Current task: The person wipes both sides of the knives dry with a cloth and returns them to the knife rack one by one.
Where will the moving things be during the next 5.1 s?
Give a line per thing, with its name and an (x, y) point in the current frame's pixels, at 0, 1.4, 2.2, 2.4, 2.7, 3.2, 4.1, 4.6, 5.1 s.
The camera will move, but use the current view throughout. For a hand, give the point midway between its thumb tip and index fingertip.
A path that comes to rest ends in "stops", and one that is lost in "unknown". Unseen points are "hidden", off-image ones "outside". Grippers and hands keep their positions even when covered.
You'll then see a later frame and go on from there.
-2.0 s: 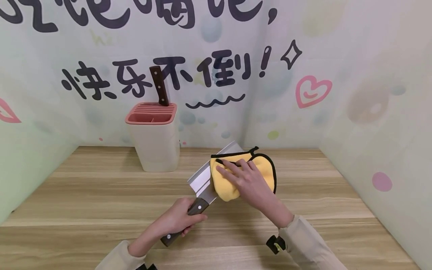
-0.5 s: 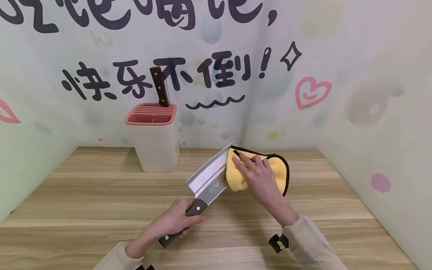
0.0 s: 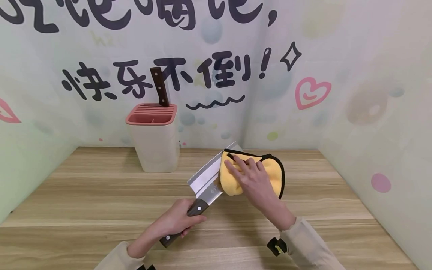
steel cleaver with dark handle: (206, 187) (196, 187) (200, 186) (202, 187) stops
yellow cloth with black trim: (252, 174) (232, 190) (238, 185) (240, 182) (246, 178) (255, 175) (264, 172) (263, 172) (256, 176)
right hand: (234, 167) (212, 190) (218, 185) (222, 181) (227, 176) (237, 169) (247, 164) (246, 164) (237, 169)

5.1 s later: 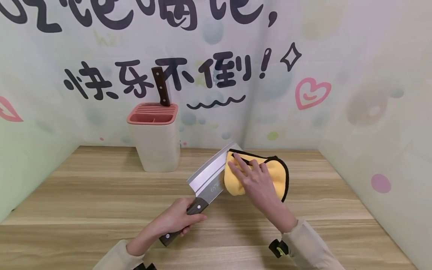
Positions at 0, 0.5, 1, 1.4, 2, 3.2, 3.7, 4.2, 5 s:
steel cleaver with dark handle: (206, 186) (205, 185) (201, 185) (197, 183) (198, 182) (207, 182) stops
yellow cloth with black trim: (257, 175) (246, 181) (239, 187) (234, 189) (236, 187) (255, 175) (260, 173) (263, 172) (266, 171)
right hand: (238, 168) (226, 176) (218, 184) (214, 188) (216, 187) (235, 172) (244, 166) (246, 164) (250, 162)

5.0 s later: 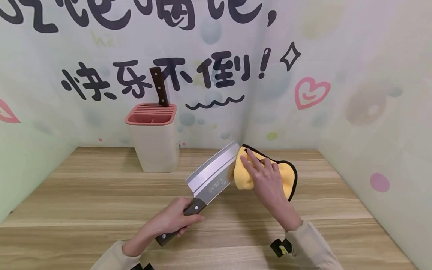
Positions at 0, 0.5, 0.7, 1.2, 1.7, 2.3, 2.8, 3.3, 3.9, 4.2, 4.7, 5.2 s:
steel cleaver with dark handle: (205, 186) (206, 186) (206, 187) (204, 187) (197, 187) (194, 187) (192, 186) (192, 185) (201, 187) (203, 185) stops
yellow cloth with black trim: (265, 173) (261, 174) (256, 177) (246, 184) (235, 190) (231, 190) (228, 187) (228, 186) (238, 177) (243, 173) (252, 168) (258, 167)
right hand: (248, 163) (243, 167) (238, 171) (224, 179) (214, 187) (209, 190) (206, 188) (207, 186) (219, 175) (225, 169) (235, 162) (242, 161)

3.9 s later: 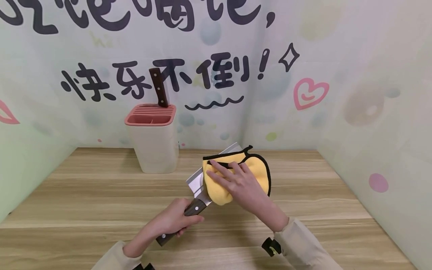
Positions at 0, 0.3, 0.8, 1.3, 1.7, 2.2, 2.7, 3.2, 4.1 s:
steel cleaver with dark handle: (200, 187) (203, 186) (203, 186) (203, 185) (203, 186) (203, 186) (198, 186) (192, 186) (201, 186)
yellow cloth with black trim: (237, 178) (242, 173) (251, 168) (257, 167) (256, 169) (247, 174) (236, 182) (229, 188) (239, 182)
right hand: (218, 176) (224, 170) (234, 162) (242, 161) (238, 162) (228, 169) (215, 178) (208, 188) (220, 180)

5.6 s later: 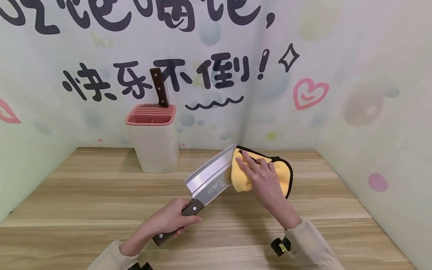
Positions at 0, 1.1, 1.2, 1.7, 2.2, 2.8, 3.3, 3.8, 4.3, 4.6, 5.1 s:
steel cleaver with dark handle: (203, 187) (206, 189) (206, 189) (204, 190) (197, 189) (192, 212) (194, 189) (204, 188) stops
yellow cloth with black trim: (261, 173) (254, 175) (252, 176) (243, 181) (235, 186) (227, 192) (231, 189) (243, 177) (253, 170) (257, 169) (259, 169)
right hand: (245, 165) (236, 168) (233, 169) (223, 175) (213, 181) (204, 191) (209, 187) (224, 174) (236, 165) (242, 161) (243, 160)

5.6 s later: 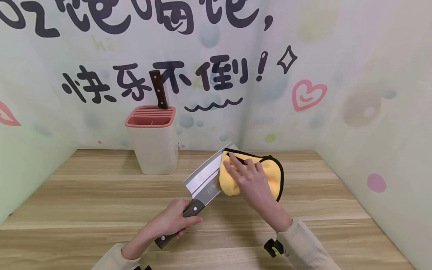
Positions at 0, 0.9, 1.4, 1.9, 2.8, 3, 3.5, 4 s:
steel cleaver with dark handle: (203, 187) (195, 187) (192, 188) (192, 187) (199, 186) (200, 185) stops
yellow cloth with black trim: (251, 175) (232, 189) (230, 192) (231, 191) (238, 187) (241, 184) (250, 178) (259, 173)
left hand: (197, 220) (199, 220) (199, 219) (201, 219) (200, 219) (197, 218) (191, 214) (191, 213)
right hand: (233, 168) (211, 187) (207, 192) (209, 193) (218, 187) (221, 183) (231, 174) (243, 167)

